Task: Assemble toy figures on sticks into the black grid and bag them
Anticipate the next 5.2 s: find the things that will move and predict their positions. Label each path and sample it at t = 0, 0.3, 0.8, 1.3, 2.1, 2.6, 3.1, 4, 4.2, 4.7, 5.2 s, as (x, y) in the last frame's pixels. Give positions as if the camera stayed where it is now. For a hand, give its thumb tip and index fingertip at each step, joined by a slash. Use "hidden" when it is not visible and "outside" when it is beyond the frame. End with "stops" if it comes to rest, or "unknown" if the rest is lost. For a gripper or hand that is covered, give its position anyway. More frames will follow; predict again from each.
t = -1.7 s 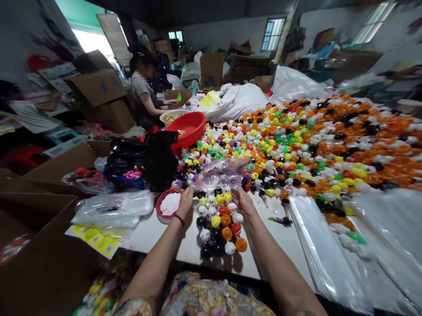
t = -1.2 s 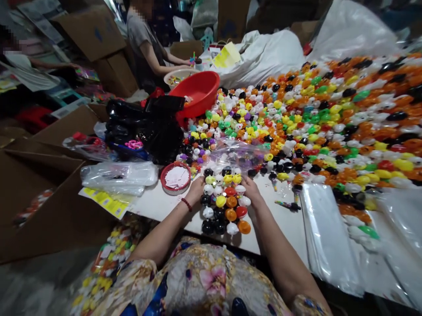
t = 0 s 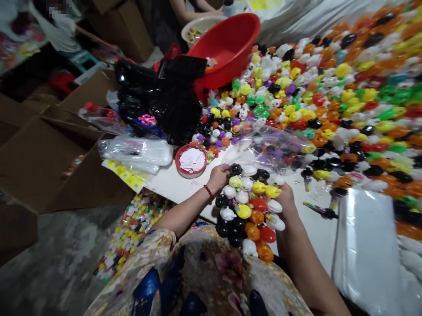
clear plastic bag: (270, 151) (261, 151) (262, 153) (263, 151) (266, 170) (259, 168) (249, 166) (267, 176) (265, 181) (260, 193) (256, 205)
left hand: (229, 173)/(233, 172) (226, 179)/(231, 178) (225, 165)/(225, 160) (235, 153)/(234, 158) (225, 190)/(225, 196) (224, 184)/(228, 179) (211, 190)/(211, 187) (225, 191)/(223, 196) (224, 201)/(219, 209) (218, 217)/(211, 227) (203, 244)/(193, 255)
right hand: (260, 183)/(262, 179) (260, 191)/(262, 185) (270, 187)/(272, 177) (279, 169)/(277, 175) (285, 212)/(277, 208) (266, 206)/(263, 198) (264, 205)/(264, 211) (286, 221)/(277, 219) (288, 235)/(277, 233) (290, 251)/(282, 265) (285, 284)/(288, 305)

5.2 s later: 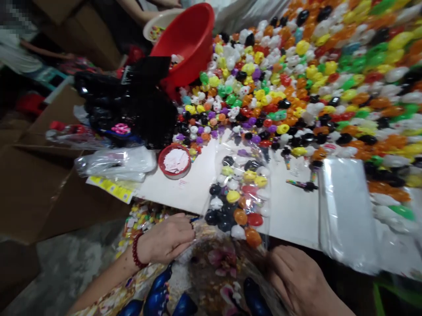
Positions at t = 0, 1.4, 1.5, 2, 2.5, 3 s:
clear plastic bag: (239, 191) (233, 207) (235, 207) (235, 205) (235, 209) (229, 217)
small white paper label: hidden hidden hidden (223, 229) (229, 211) (231, 204)
left hand: (192, 238)/(184, 250) (236, 269)/(245, 262) (232, 263)/(245, 249) (226, 245)/(235, 211) (211, 260)/(216, 252) (230, 237)/(214, 198)
right hand: (270, 259)/(274, 277) (246, 226)/(247, 242) (248, 235)/(245, 244) (238, 257)/(234, 256) (236, 259)/(232, 257) (246, 240)/(243, 240)

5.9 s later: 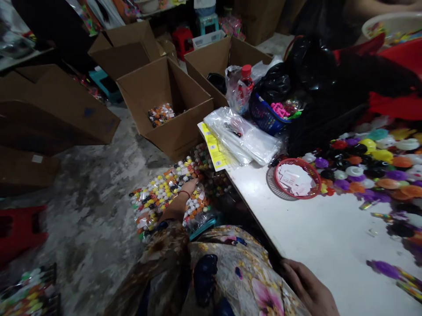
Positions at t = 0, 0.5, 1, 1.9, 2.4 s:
purple toy figure on a stick: (390, 271) (390, 271) (390, 271) (346, 257) outside
black toy figure on a stick: hidden outside outside (407, 299) hidden
left hand: (200, 183)/(197, 179) (194, 187)/(192, 181) (209, 205)/(200, 204) (330, 201)/(322, 198) (363, 311)/(374, 302)
right hand: (283, 265)/(279, 265) (280, 259)/(273, 260) (308, 271)/(298, 265) (399, 307)/(391, 294) unknown

